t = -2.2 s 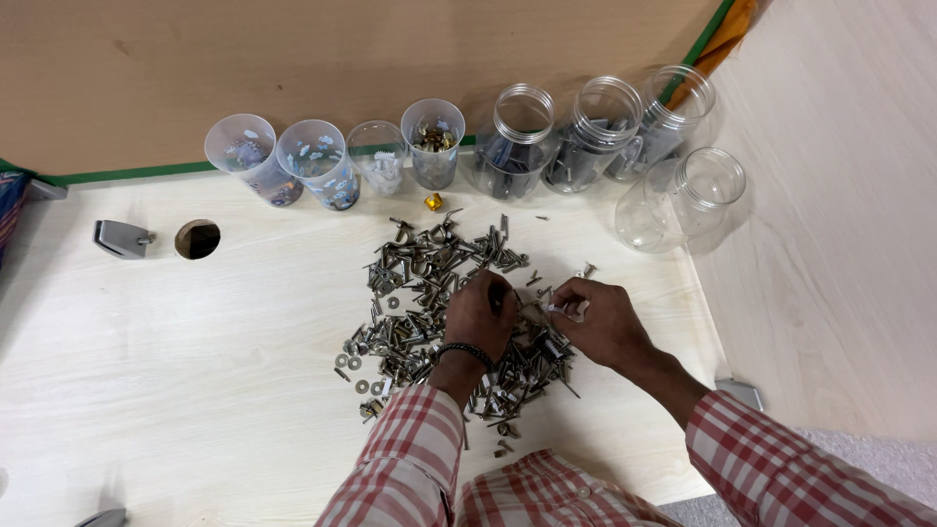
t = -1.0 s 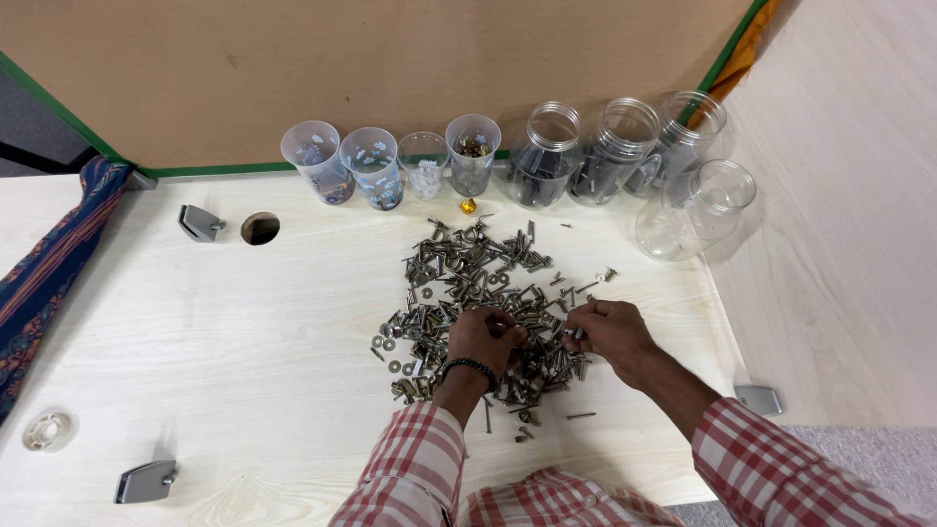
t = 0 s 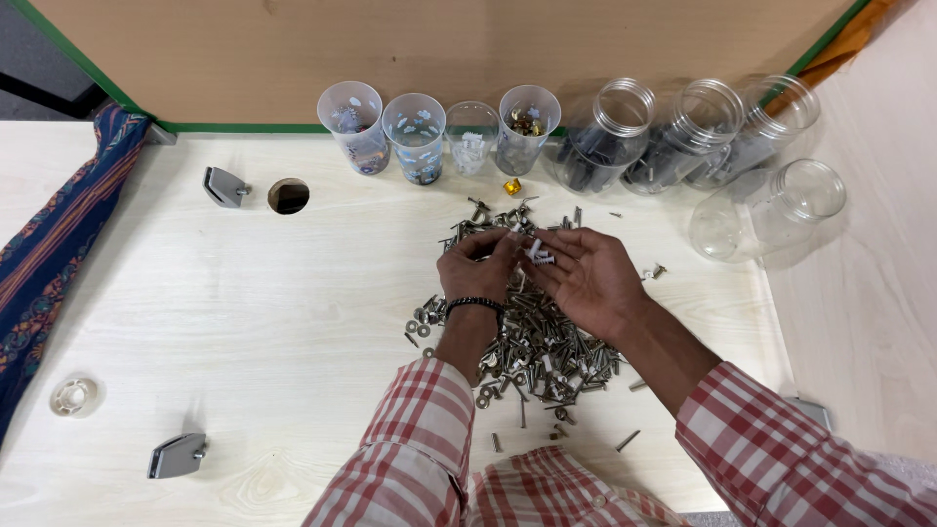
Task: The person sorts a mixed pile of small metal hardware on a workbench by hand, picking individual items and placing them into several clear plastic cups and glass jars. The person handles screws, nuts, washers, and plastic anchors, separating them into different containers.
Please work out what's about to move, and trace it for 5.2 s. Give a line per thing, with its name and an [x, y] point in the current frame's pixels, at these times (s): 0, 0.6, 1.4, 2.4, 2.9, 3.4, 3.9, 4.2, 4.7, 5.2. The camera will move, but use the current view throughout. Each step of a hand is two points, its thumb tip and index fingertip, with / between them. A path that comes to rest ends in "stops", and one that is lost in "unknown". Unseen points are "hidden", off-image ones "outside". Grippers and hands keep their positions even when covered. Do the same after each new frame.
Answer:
bunch of white plastic anchors: [540, 253] [494, 136] hidden hidden hidden hidden hidden hidden hidden hidden
small white plastic anchor: [515, 230] [463, 119] hidden hidden hidden hidden hidden hidden hidden hidden
left hand: [515, 238]/[509, 235] [464, 116]/[457, 119] [464, 255]/[463, 252] [467, 378]/[468, 345] [469, 374]/[463, 348] [467, 363]/[464, 336] [461, 356]/[466, 331] [483, 322]/[491, 324] [472, 347]/[484, 338] [467, 340]/[485, 341]
right hand: [564, 233]/[537, 234] [543, 110]/[495, 122] [543, 158]/[509, 168] [507, 377]/[496, 365] [493, 373]/[488, 353] [489, 363]/[492, 352] [492, 343]/[492, 342] [513, 334]/[510, 330] [521, 368]/[524, 356] [529, 370]/[529, 361]

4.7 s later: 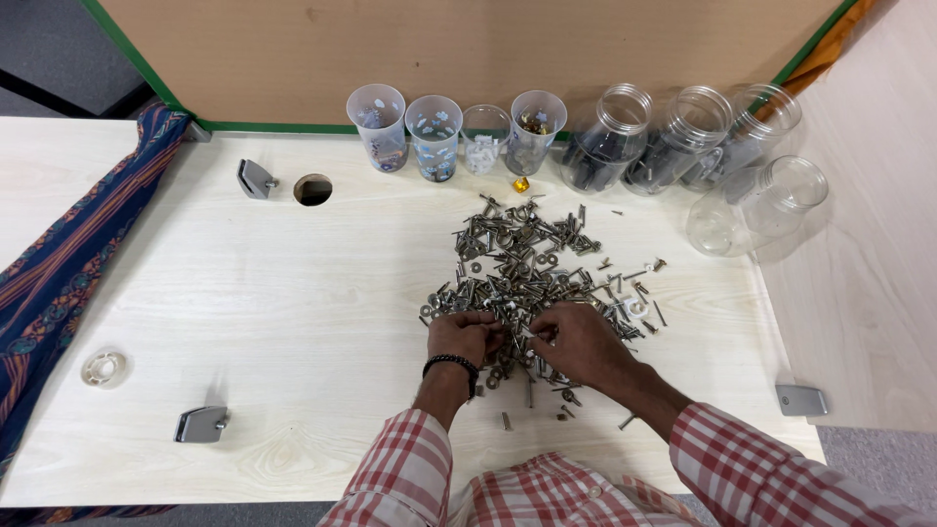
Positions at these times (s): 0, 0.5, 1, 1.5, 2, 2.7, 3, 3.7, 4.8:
bunch of metal washers: hidden hidden [491, 336] hidden hidden hidden hidden hidden [471, 165]
left hand: [484, 326]/[496, 318] [481, 318]/[498, 319] [492, 315]/[507, 316] [507, 332]/[511, 333] [507, 321]/[525, 322] [481, 321]/[500, 328] [479, 322]/[500, 329] [495, 287]/[508, 279] [435, 176]/[438, 169]
right hand: [532, 344]/[535, 333] [539, 347]/[539, 339] [518, 327]/[518, 317] [539, 361]/[548, 348] [549, 324]/[552, 324] [534, 359]/[539, 342] [538, 349]/[543, 343] [523, 283]/[502, 291] [474, 152]/[465, 152]

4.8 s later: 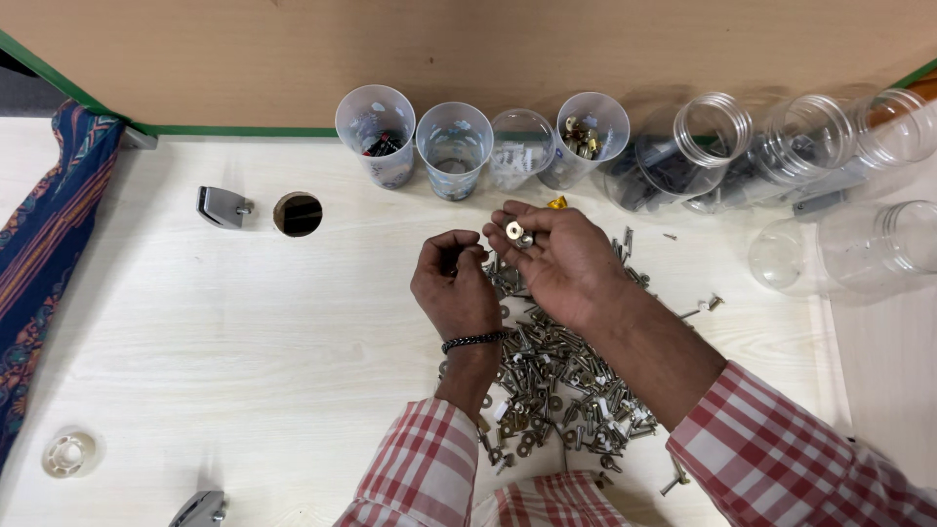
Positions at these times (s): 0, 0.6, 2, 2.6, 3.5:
bunch of metal washers: [517, 233] [463, 147] hidden hidden hidden
left hand: [470, 248]/[473, 239] [462, 214]/[464, 193] [591, 418]/[585, 380] [598, 400]/[599, 378] [630, 393]/[626, 380]
right hand: [523, 220]/[506, 210] [498, 123]/[468, 138] [659, 420]/[655, 384] [653, 421]/[649, 395] [653, 407]/[646, 382]

